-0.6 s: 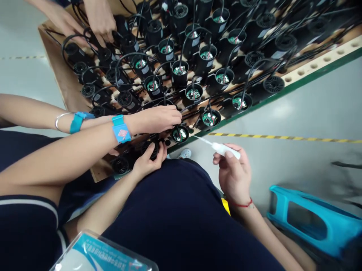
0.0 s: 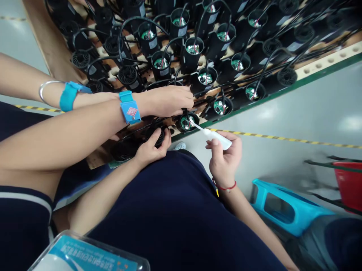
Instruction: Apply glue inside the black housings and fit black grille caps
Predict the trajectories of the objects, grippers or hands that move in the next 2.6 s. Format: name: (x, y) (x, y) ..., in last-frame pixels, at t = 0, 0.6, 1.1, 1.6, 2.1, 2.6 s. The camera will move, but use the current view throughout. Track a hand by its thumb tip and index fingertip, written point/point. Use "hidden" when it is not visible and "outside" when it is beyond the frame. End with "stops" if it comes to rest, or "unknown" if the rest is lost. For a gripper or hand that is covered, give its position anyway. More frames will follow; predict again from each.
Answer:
small white glue bottle: (217, 139) (209, 137) (202, 137) stops
right hand: (213, 140)/(218, 136) (201, 138)/(209, 131) (193, 140)/(201, 131) stops

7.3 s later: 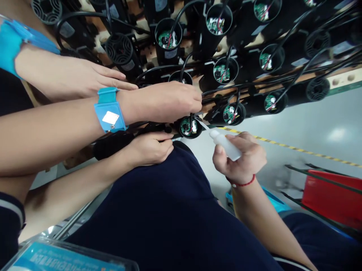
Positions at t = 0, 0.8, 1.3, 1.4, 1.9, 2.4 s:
small white glue bottle: (226, 145) (242, 148) (247, 124) (243, 120) (234, 117) (233, 113)
right hand: (214, 145)/(217, 140) (235, 146)/(240, 143) (239, 125)/(238, 123) (234, 120)/(234, 119) (224, 118)/(226, 117) (224, 116)/(226, 114)

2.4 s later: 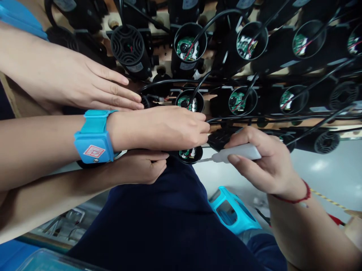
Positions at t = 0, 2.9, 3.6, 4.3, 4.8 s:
small white glue bottle: (239, 154) hidden outside hidden hidden
round black grille cap: hidden hidden (151, 249) (269, 245) (193, 184)
left hand: (187, 139)/(192, 149) (155, 249)/(156, 246) (150, 253)/(145, 239) (265, 243)/(282, 250) (206, 187)/(184, 177)
right hand: (228, 156)/(231, 156) (243, 176)/(238, 169) (217, 230)/(207, 228) (261, 237)/(236, 225) (208, 139)/(194, 139)

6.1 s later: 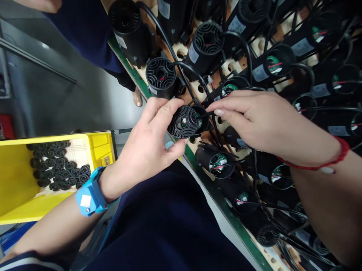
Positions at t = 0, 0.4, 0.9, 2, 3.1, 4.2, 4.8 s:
round black grille cap: (185, 122) (195, 123) (199, 119) (200, 119) (202, 116) (194, 121) (186, 119)
left hand: (183, 138)/(186, 104) (189, 139)/(197, 106) (195, 133)/(201, 101) (197, 131)/(198, 104) (209, 125)/(201, 100) (194, 118)/(198, 106) (189, 121)/(190, 110)
right hand: (222, 110)/(203, 113) (222, 108)/(205, 112) (224, 107)/(206, 114) (224, 107)/(207, 115) (219, 111)/(208, 117) (202, 119)/(207, 117) (209, 148)/(192, 132)

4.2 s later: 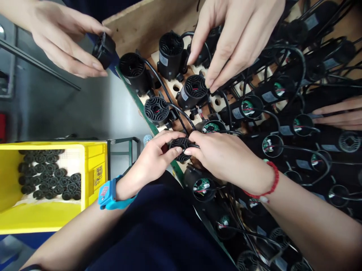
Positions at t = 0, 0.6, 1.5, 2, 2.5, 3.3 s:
round black grille cap: (182, 148) (175, 148) (175, 150) (177, 155) (173, 148) (179, 160)
left hand: (181, 148)/(186, 137) (177, 149)/(179, 139) (177, 148)/(177, 144) (176, 147)/(177, 144) (176, 147)/(178, 142) (177, 142)/(182, 130)
right hand: (188, 148)/(193, 145) (191, 176)/(179, 159) (192, 179)/(180, 162) (212, 182)/(193, 158) (186, 179)/(179, 156) (196, 182)/(193, 161)

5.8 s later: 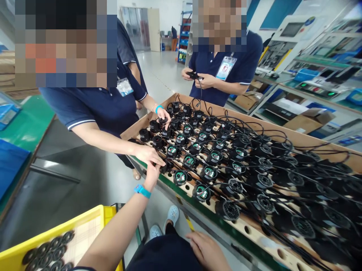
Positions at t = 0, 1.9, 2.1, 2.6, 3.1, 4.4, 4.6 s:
small white glue bottle: hidden (229, 176) (202, 150) (201, 156) (187, 154) (180, 147) (181, 147)
left hand: (161, 160)/(160, 159) (157, 160)/(160, 166) (156, 175)/(157, 177) (182, 144)/(182, 144) (160, 148)/(163, 151) (159, 158)/(165, 161) (160, 158)/(164, 158)
right hand: (192, 242)/(185, 241) (222, 183)/(229, 174) (200, 155)/(203, 151) (200, 158)/(200, 154) (184, 155)/(186, 151) (176, 147)/(179, 147) (177, 147)/(180, 147)

